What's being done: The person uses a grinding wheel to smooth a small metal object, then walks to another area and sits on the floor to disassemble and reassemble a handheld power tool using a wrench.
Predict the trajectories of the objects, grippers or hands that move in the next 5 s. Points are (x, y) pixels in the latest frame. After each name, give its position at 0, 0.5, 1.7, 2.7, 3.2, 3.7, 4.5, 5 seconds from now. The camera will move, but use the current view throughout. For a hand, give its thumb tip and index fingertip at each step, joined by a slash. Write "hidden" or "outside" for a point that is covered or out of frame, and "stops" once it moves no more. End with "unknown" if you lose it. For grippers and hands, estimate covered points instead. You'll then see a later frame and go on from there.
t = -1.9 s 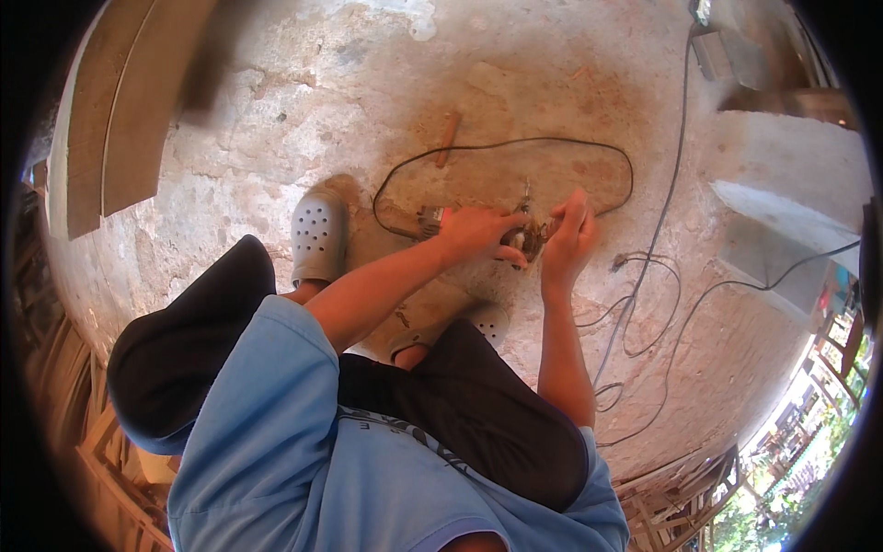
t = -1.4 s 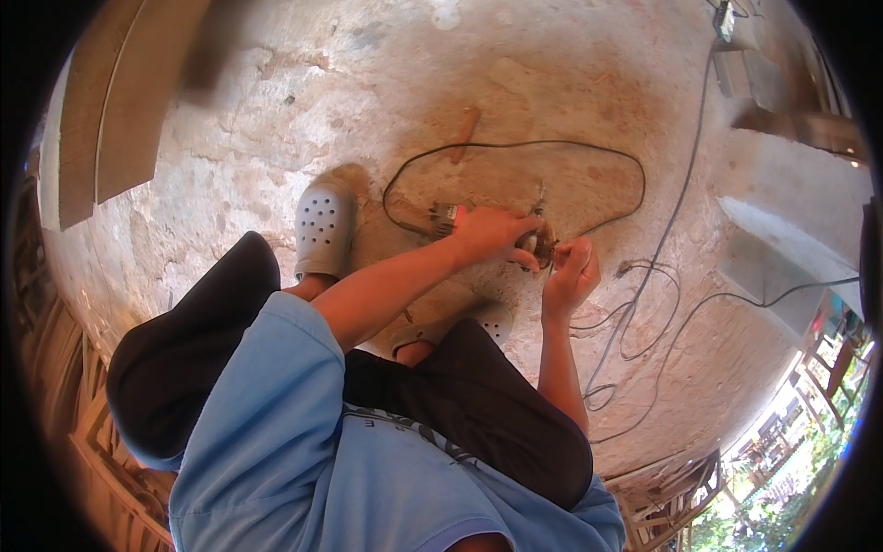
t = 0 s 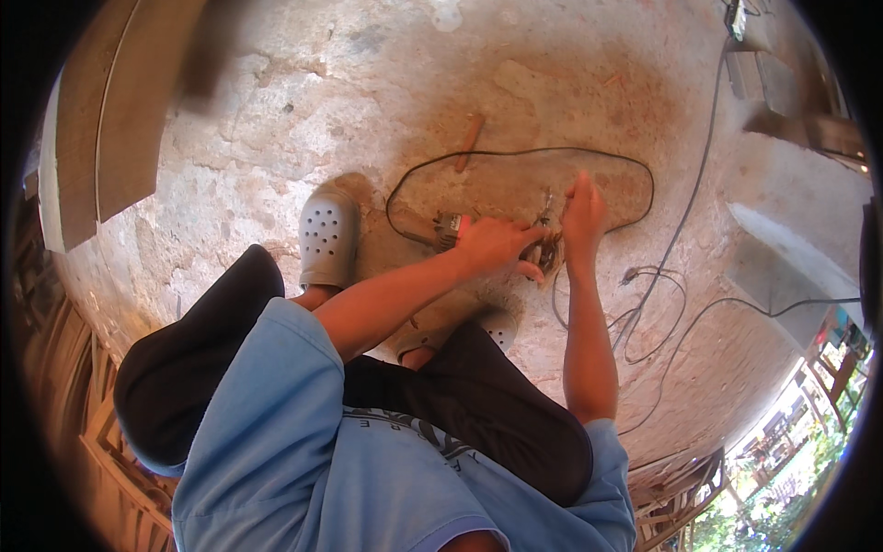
red and silver corded trim router: (497, 241) (496, 241) (490, 258) (495, 239) stops
small metal wrenches: (546, 208) hidden hidden (550, 209) (537, 201) (673, 205) hidden hidden
left hand: (540, 282)/(543, 232) (537, 283)/(541, 230) (516, 293)/(516, 252) (523, 277)/(525, 232) (529, 243)/(532, 224) (624, 177)/(637, 169) unknown
right hand: (582, 172)/(568, 199) (543, 143)/(566, 146) (540, 150)/(563, 132) (552, 190)/(568, 194) (537, 199)/(545, 203) (699, 172)/(666, 189) (615, 80)/(577, 74) (524, 136)/(517, 147)

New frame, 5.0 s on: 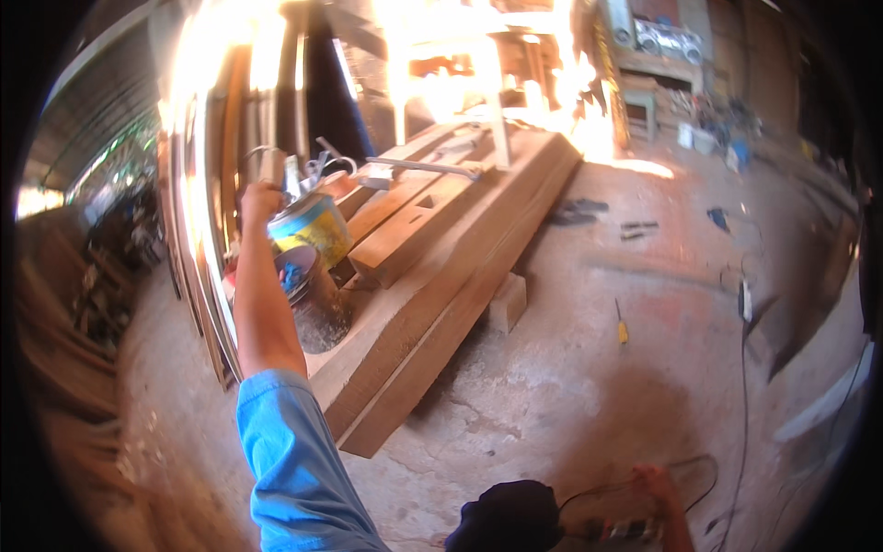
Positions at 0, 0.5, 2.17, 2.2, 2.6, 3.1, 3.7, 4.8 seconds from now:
right hand: (638, 466)/(633, 474) (634, 506)/(645, 501) unknown

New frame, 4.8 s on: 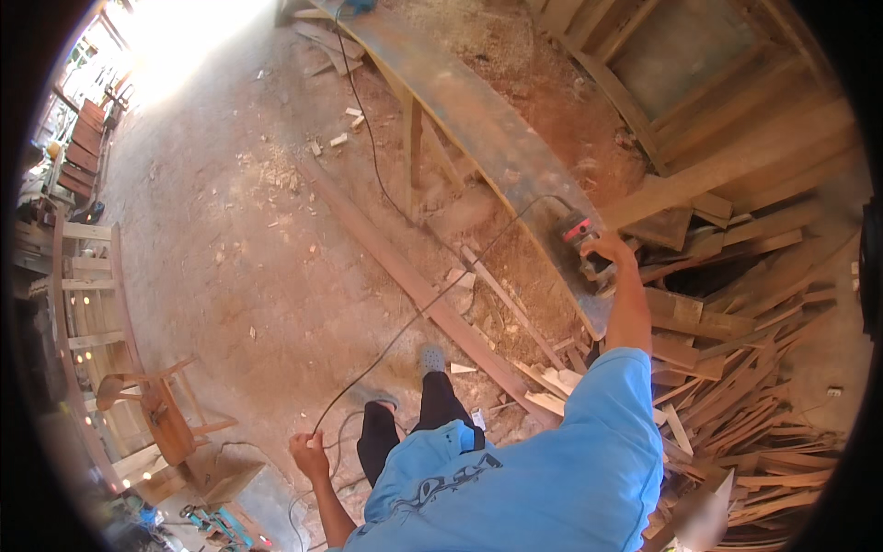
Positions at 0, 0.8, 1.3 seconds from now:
black power cord: (400, 331) (370, 359) (379, 454)
left hand: (318, 432)/(313, 437) (339, 408)/(346, 404) (298, 520)/(306, 512)
right hand: (585, 246)/(592, 224) (357, 414)/(344, 394) (497, 317)/(495, 313)

